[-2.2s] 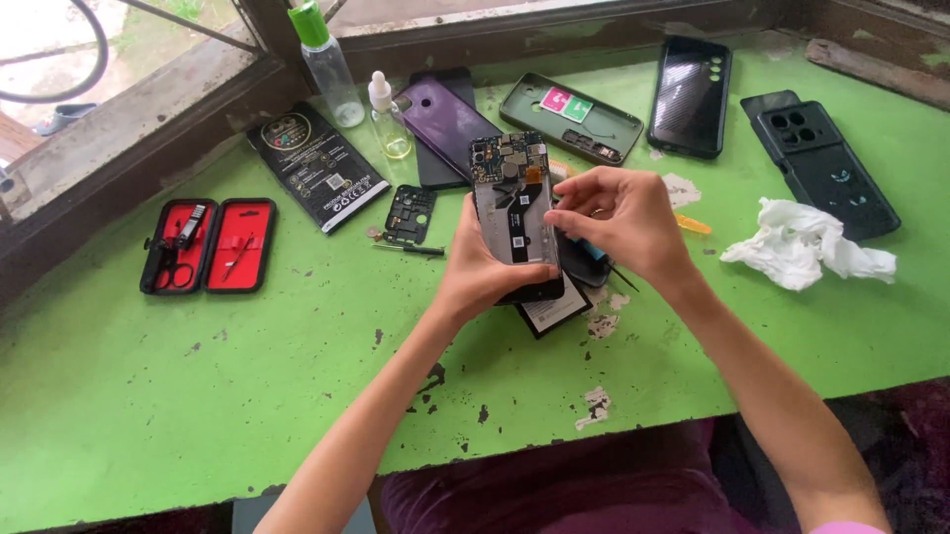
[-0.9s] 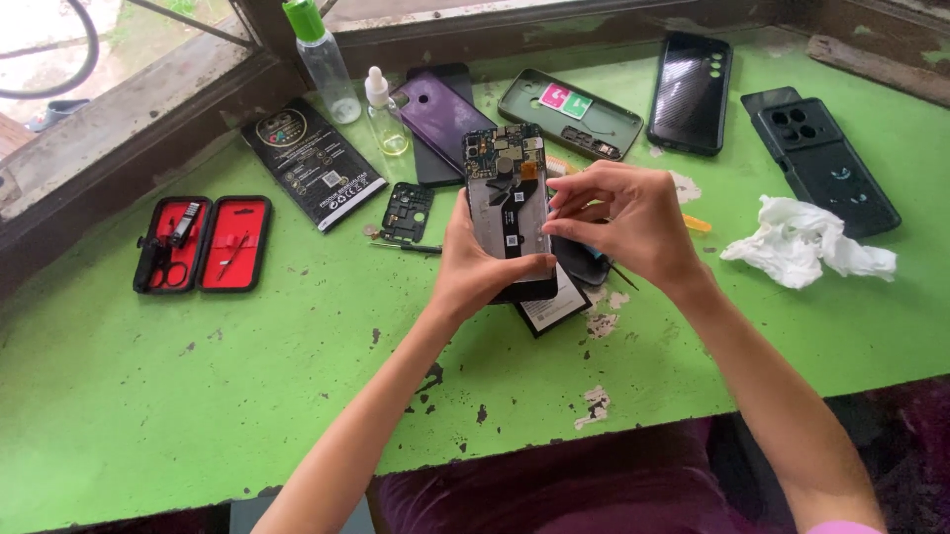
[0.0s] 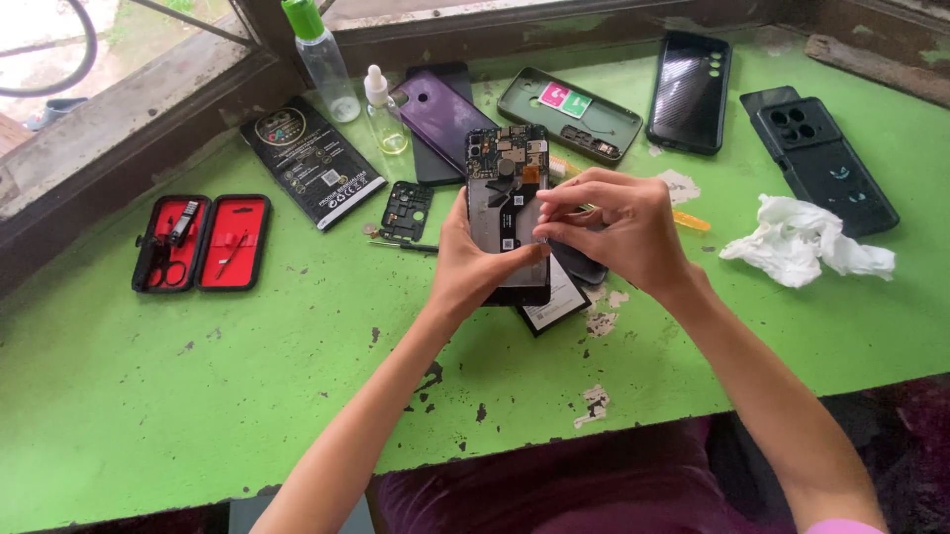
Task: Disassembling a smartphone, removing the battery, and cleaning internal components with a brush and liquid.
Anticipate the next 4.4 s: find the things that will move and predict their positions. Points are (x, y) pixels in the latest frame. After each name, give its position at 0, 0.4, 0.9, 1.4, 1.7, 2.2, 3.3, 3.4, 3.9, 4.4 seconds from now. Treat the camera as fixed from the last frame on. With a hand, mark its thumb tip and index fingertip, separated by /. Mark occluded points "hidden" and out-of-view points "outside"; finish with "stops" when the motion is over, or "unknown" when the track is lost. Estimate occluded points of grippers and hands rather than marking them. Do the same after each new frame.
right hand: (536, 226)/(539, 198) (537, 221)/(539, 200) (539, 222)/(545, 202) (546, 217)/(552, 194) (546, 215)/(552, 192) (546, 218)/(553, 198) (560, 209)/(579, 123) (561, 206)/(580, 122) (553, 219)/(560, 189) (553, 217)/(558, 183)

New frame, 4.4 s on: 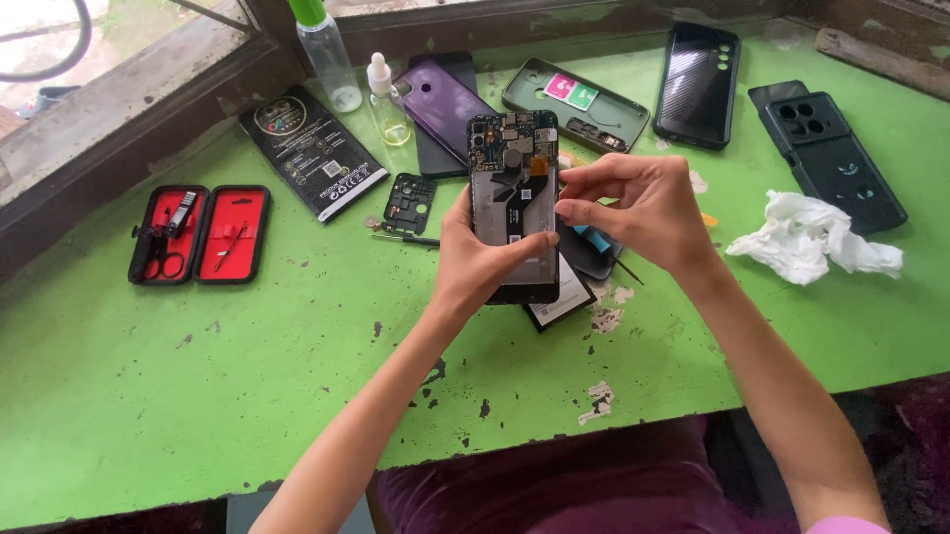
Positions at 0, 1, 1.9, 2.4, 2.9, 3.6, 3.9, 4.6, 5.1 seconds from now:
opened smartphone with exposed circuit board: (514, 208) (511, 215) (523, 224) (524, 228) (517, 219) stops
left hand: (557, 237)/(520, 182) (560, 224)/(525, 188) (563, 241)/(520, 208) (567, 237)/(524, 205) (561, 229)/(519, 195) (558, 228)/(519, 192) (561, 230)/(522, 195) stops
right hand: (560, 211)/(566, 176) (552, 218)/(563, 168) (557, 194)/(573, 190) (565, 197)/(579, 191) (558, 203)/(567, 178) (564, 196)/(575, 184) (563, 192)/(575, 183) stops

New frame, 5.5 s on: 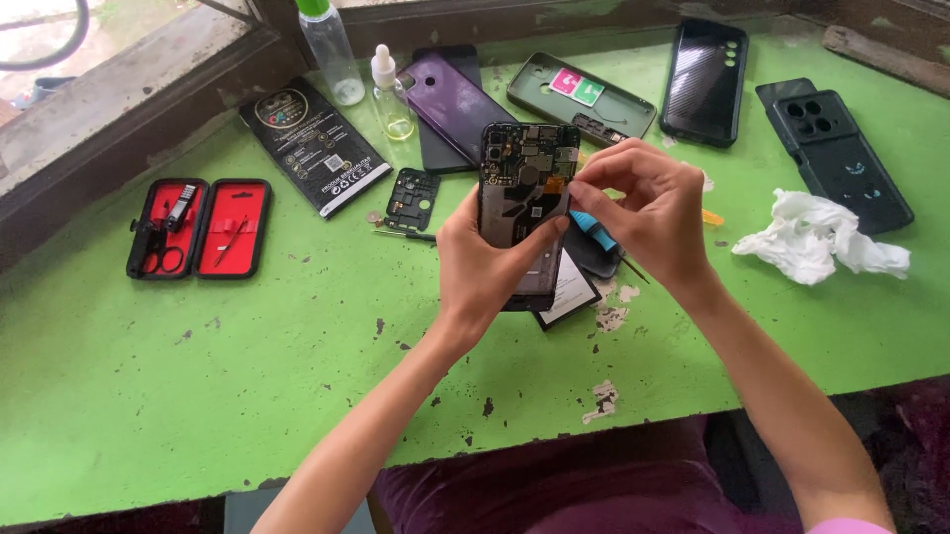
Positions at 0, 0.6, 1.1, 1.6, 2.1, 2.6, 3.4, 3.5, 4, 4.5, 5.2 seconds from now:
left hand: (569, 220)/(532, 196) (574, 224)/(537, 199) (580, 228)/(544, 209) (571, 219)/(534, 208) (562, 208)/(530, 201) (562, 213)/(528, 202) (578, 225)/(543, 211) (577, 227)/(545, 205) (573, 228)/(543, 203) (576, 248)/(548, 201) (577, 238)/(537, 205)
right hand: (572, 186)/(581, 178) (577, 184)/(590, 171) (579, 187)/(588, 170) (569, 189)/(578, 168) (559, 196)/(566, 170) (561, 191)/(567, 170) (578, 184)/(581, 177) (578, 183)/(581, 176) (575, 180)/(581, 169) (582, 175)/(587, 161) (568, 175)/(574, 157)

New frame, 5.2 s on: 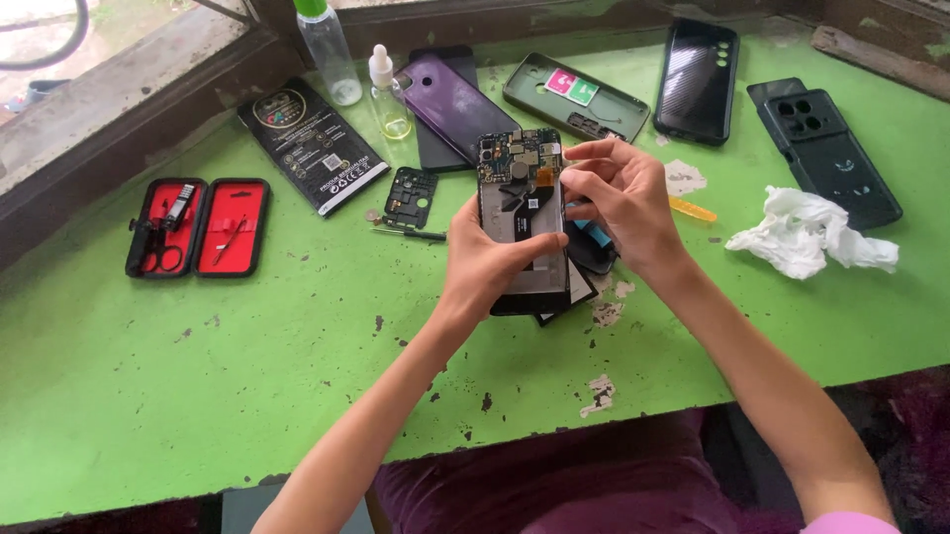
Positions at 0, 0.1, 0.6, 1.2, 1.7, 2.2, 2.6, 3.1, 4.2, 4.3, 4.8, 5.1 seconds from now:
opened smartphone with exposed circuit board: (522, 221) (519, 220) (474, 192) (450, 183) (459, 186) (496, 206) (500, 208) (511, 215) stops
phone battery with white label: (576, 288) (576, 288) (576, 288) (543, 278) (578, 211) (559, 194) (530, 210) (526, 216) (525, 220) (523, 222) (518, 230) (517, 232)
blue-handled screwdriver: (597, 233) (597, 233) (576, 211) (587, 213) (598, 215) stops
left hand: (572, 234)/(533, 202) (570, 232)/(530, 204) (525, 201)/(480, 183) (507, 180)/(460, 169) (505, 188)/(459, 174) (539, 211)/(503, 188) (534, 205)/(507, 190) (543, 223)/(518, 197) (494, 178)/(514, 176) (492, 172)/(507, 170) (482, 172)/(523, 183) (479, 177)/(519, 184)
right hand: (563, 173)/(569, 156) (564, 170)/(567, 156) (558, 213)/(553, 212) (531, 273)/(530, 194) (582, 192)/(584, 157) (578, 172)/(588, 136) (553, 189)/(576, 157) (544, 200)/(566, 165) (535, 199)/(557, 168) (531, 204)/(552, 170) (526, 217)/(542, 175) (523, 219)/(542, 173)

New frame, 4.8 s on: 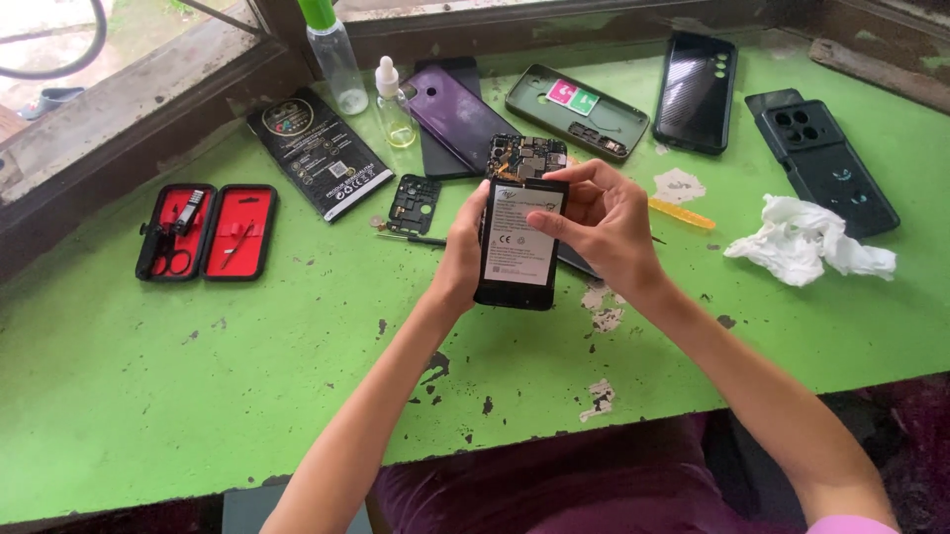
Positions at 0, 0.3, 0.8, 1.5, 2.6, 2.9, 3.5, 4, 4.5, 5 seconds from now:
opened smartphone with exposed circuit board: (521, 221) (521, 220) (523, 221) (522, 221) (464, 184) (453, 182) (471, 192) (496, 192) (475, 193) (468, 195)
phone battery with white label: (522, 234) (521, 236) (523, 236) (573, 178) (558, 324) (542, 322) (531, 325) stops
orange toothbrush: (663, 208) (663, 208) (663, 208) (663, 208) (663, 208) (663, 208) (663, 208) (636, 192) (623, 136) (567, 203)
left hand: (487, 179)/(526, 189) (484, 184)/(523, 190) (472, 181)/(504, 169) (465, 180)/(489, 155) (469, 169)/(425, 147) (454, 149)/(430, 140) (437, 157)/(450, 149) (446, 145)/(452, 130) (422, 174)/(459, 150) (413, 177)/(447, 156)
right hand: (530, 222)/(546, 181) (527, 224)/(545, 179) (531, 221)/(544, 178) (617, 148)/(625, 133) (549, 282)/(550, 258) (535, 281)/(532, 257) (518, 283)/(517, 272) (633, 191)/(631, 168) (636, 177)/(626, 164) (600, 232)/(580, 232)

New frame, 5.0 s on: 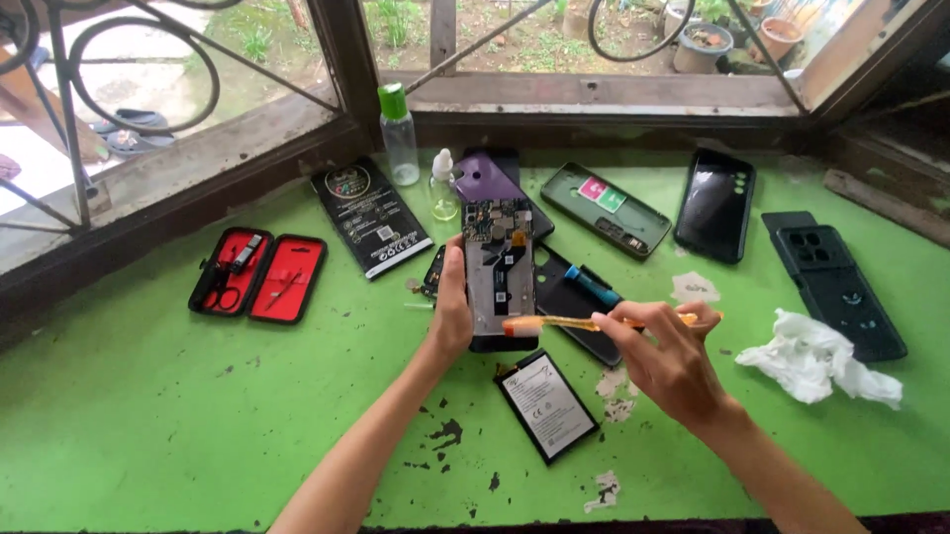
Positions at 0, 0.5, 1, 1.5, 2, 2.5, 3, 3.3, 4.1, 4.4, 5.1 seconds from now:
opened smartphone with exposed circuit board: (500, 274) (498, 274) (502, 273) (507, 278) (514, 282) (519, 289) (528, 308) (531, 313) (540, 313) (537, 313) (531, 300)
orange toothbrush: (601, 323) (594, 320) (579, 323) (602, 315) (654, 269) (598, 299) (547, 271) (546, 260) (574, 214) (572, 216) (650, 261)
left hand: (454, 253)/(486, 237) (447, 255)/(477, 235) (455, 259)/(478, 239) (457, 254)/(475, 237) (464, 251)/(500, 246) (449, 250)/(514, 239) (456, 250)/(542, 256) (464, 256)/(532, 256) (471, 259)/(532, 255) (467, 257)/(528, 254) (476, 253)/(513, 242)
right hand: (620, 325)/(600, 323) (612, 319)/(592, 318) (591, 323)/(570, 325) (612, 320)/(596, 318) (658, 279)/(660, 271) (607, 297)/(593, 298) (559, 286)/(532, 286) (561, 275)/(528, 277) (582, 237)/(552, 234) (580, 235)/(549, 235) (658, 271)/(657, 259)

